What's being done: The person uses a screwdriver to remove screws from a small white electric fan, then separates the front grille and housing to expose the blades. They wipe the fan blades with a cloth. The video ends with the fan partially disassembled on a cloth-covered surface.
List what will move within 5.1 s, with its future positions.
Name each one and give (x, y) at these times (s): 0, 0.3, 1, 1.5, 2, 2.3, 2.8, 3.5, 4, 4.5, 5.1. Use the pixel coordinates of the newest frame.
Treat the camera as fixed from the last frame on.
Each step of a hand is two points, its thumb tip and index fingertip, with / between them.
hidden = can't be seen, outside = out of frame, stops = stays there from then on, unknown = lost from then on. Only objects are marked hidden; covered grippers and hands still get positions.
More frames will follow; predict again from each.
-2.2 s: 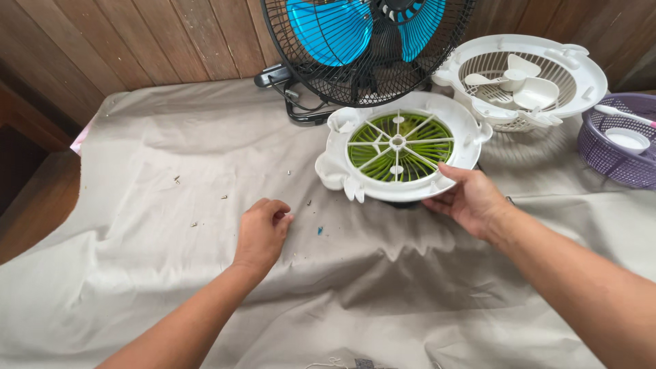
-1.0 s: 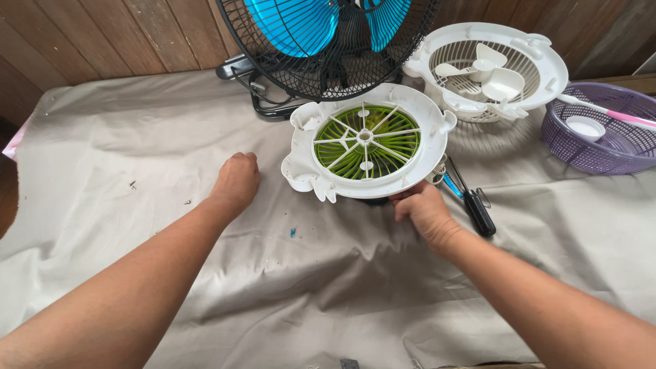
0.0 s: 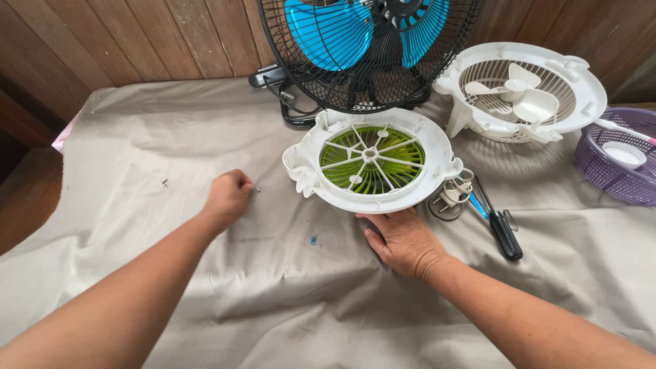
white fan front housing with green grille: (371, 158) (371, 158) (371, 158) (371, 158) (371, 158) (371, 158) (371, 158) (367, 159) (367, 143) (284, 128) (303, 198)
yellow cloth with black trim: (394, 213) (394, 213) (394, 213) (394, 213) (394, 213) (394, 213) (394, 213) (394, 213) (394, 213) (395, 167) (445, 125)
small metal screw: (257, 190) (257, 190) (243, 194) (214, 198) (189, 201) stops
small metal screw: (181, 231) (181, 231) (181, 231) (182, 232) (183, 233) (189, 207) (188, 208) stops
small metal screw: (216, 202) (216, 202) (216, 202) (216, 202) (216, 202) (216, 202) (223, 197) (191, 207) stops
left hand: (249, 186)/(247, 186) (200, 196)/(199, 196) (233, 190)/(238, 191) (196, 201)/(206, 194) (181, 236)/(181, 233) (189, 213)/(188, 212) (215, 199)/(220, 196) (335, 215)/(348, 195) (324, 177)/(328, 166) (208, 77)/(215, 78) (226, 170)/(233, 174)
right hand: (369, 235)/(360, 215) (369, 235)/(361, 215) (370, 234)/(362, 215) (369, 233)/(362, 213) (369, 233)/(361, 214) (368, 233)/(362, 214) (369, 233)/(361, 214) (387, 242)/(382, 234) (488, 226)/(486, 216) (406, 208)/(414, 177) (513, 76)/(490, 80)

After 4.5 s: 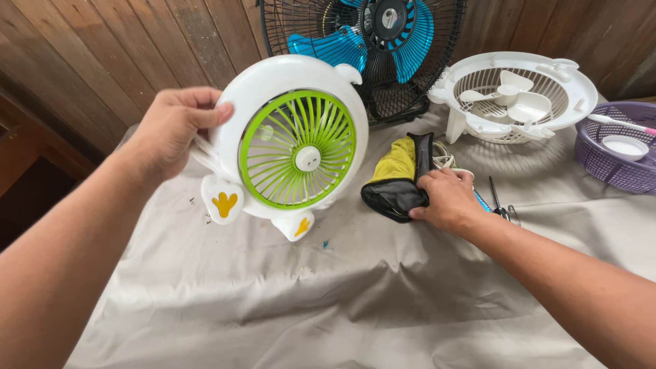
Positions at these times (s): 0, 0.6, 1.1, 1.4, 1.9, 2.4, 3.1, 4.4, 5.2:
white fan front housing with green grille: (295, 147) (317, 210) (337, 206) stops
yellow cloth with black trim: (400, 176) (440, 135) (387, 173) (424, 179) (415, 179) (394, 183) (375, 188) (423, 198) (390, 189)
bundled white power cord: (445, 161) (445, 161) (445, 161) (458, 179) (467, 177) stops
left hand: (231, 108)/(237, 108) (247, 188)/(253, 192) (334, 204)/(310, 182) (337, 204)/(312, 182) (337, 203)/(314, 181) (337, 204)/(321, 182) (346, 208)/(321, 180) stops
right hand: (415, 215)/(420, 186) (502, 87)/(480, 92) (360, 217)/(366, 180) (427, 195)/(416, 173) (418, 183)/(414, 174) (392, 191)/(385, 181) (390, 195)/(383, 185) (434, 196)/(416, 183) (391, 209)/(363, 188)

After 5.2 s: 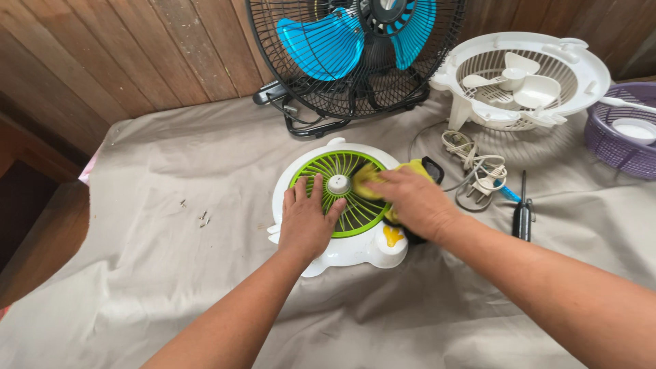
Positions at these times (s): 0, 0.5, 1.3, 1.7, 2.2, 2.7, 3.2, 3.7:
yellow cloth with black trim: (395, 187) (398, 180) (389, 187) (370, 162) (373, 175) (384, 173) (416, 180) (377, 171)
right hand: (392, 204)/(362, 183) (402, 187)/(390, 174) (376, 207)/(356, 190) (378, 169)/(362, 153) (366, 185)/(350, 168) (382, 195)/(369, 169) (409, 186)/(408, 174) (373, 181)/(369, 163)

